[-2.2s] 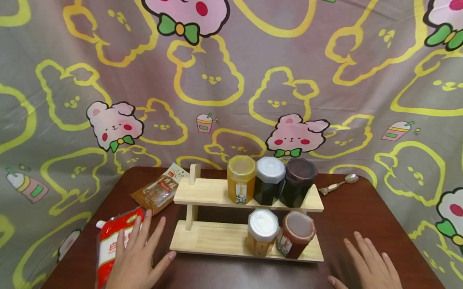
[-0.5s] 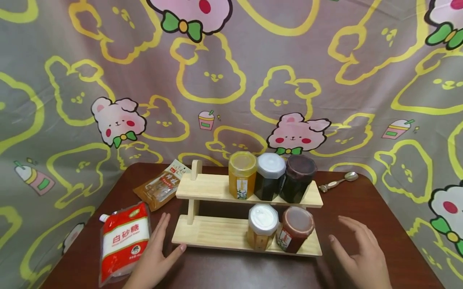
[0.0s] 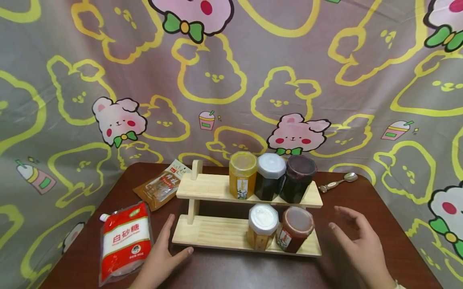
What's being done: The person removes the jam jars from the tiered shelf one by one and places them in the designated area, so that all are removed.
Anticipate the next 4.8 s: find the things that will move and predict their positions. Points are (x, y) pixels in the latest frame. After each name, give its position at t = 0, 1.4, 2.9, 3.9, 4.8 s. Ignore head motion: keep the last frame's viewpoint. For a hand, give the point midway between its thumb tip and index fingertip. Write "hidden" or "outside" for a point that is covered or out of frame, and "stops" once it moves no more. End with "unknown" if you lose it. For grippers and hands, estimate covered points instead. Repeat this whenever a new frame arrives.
dark purple jam jar: (297, 178) (297, 178) (300, 179) (305, 181) (323, 185)
left hand: (182, 231) (186, 224) (191, 221) stops
right hand: (334, 215) (312, 185) (294, 180) (300, 181) (318, 185)

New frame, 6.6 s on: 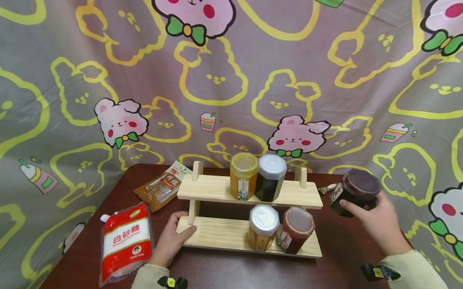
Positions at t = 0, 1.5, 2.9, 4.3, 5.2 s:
dark purple jam jar: (355, 193) (362, 201) (361, 212) (359, 205) (354, 204)
right hand: (351, 192) (359, 200) (362, 207) (358, 205) (373, 207)

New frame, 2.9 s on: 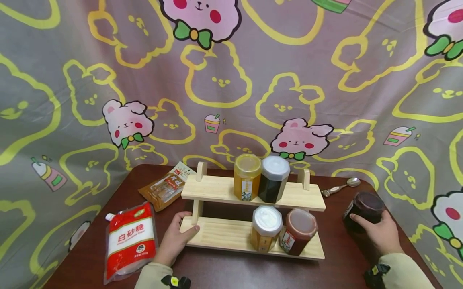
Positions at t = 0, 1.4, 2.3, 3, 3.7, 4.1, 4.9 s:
dark purple jam jar: (364, 212) (361, 206) (357, 203) stops
right hand: (365, 210) (361, 208) (377, 210) (376, 199) (351, 189) (331, 184) (302, 178)

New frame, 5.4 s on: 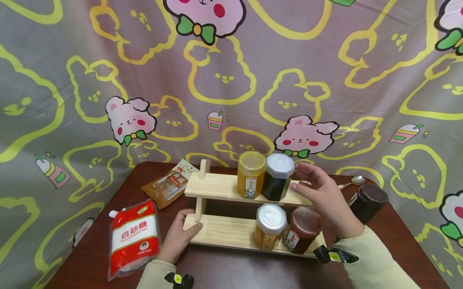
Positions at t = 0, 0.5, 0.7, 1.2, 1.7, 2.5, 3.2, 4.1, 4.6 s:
dark jam jar with white lid: (278, 177) (277, 177) (277, 177) (277, 177) (282, 178) (300, 179) (315, 181) (338, 187) (351, 193)
right hand: (294, 174) (284, 166) (281, 166) (275, 168) (280, 166) (299, 165) (313, 167) (335, 175) (349, 181)

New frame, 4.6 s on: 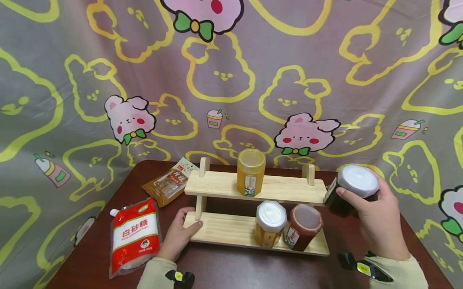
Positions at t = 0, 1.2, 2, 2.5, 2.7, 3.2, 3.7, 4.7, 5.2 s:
dark jam jar with white lid: (351, 190) (371, 210) (380, 216) (387, 220) (389, 221) (389, 224) (389, 224) (389, 222) (389, 219)
right hand: (349, 178) (373, 198) (383, 201) (390, 205) (389, 207) (389, 211) (389, 211) (394, 211) (393, 209)

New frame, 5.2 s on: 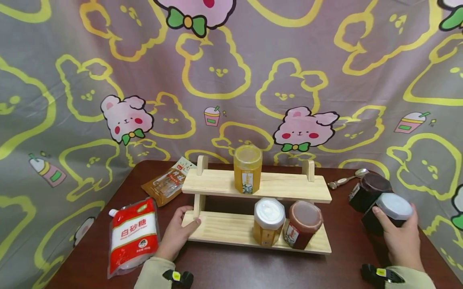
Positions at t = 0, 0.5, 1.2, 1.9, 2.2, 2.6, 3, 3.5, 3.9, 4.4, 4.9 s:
dark jam jar with white lid: (388, 214) (385, 210) (382, 207) (380, 207) (378, 200) stops
right hand: (398, 206) (394, 204) (392, 202) (395, 200) (402, 196) (404, 192) (383, 186) (348, 175) (330, 170) (311, 157) (283, 152)

